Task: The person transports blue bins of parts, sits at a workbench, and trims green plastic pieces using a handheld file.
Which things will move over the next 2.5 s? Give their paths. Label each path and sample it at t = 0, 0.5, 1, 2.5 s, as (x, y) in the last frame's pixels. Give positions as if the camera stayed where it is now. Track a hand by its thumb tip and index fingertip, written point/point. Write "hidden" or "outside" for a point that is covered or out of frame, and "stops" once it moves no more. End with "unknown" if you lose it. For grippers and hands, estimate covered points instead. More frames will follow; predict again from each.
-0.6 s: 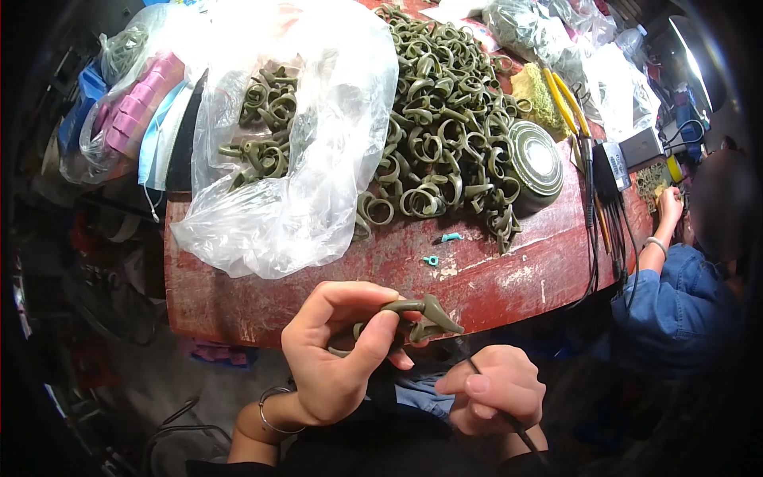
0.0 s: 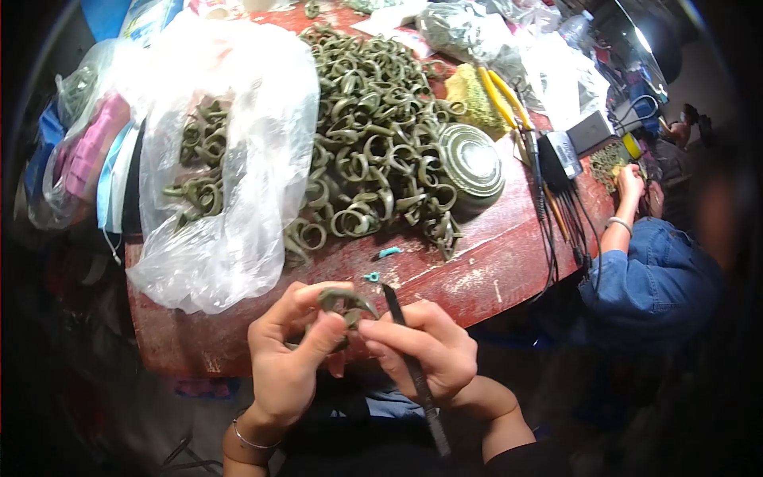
dark metal hand file: (416, 371) (443, 283) (465, 322) (474, 323)
green plastic ring piece: (347, 309) (338, 325) hidden hidden
small bunch of green plastic rings: (312, 340) (322, 333) (335, 329) hidden
green plastic ring piece: hidden (438, 240) (407, 294) hidden
green plastic ring piece: hidden hidden (382, 265) (338, 283)
left hand: (344, 320)/(345, 295) (306, 287)/(313, 318) (381, 320)/(366, 267) unknown
right hand: (375, 335)/(378, 314) (430, 245)/(449, 222) (415, 309)/(420, 267) (456, 346)/(421, 331)

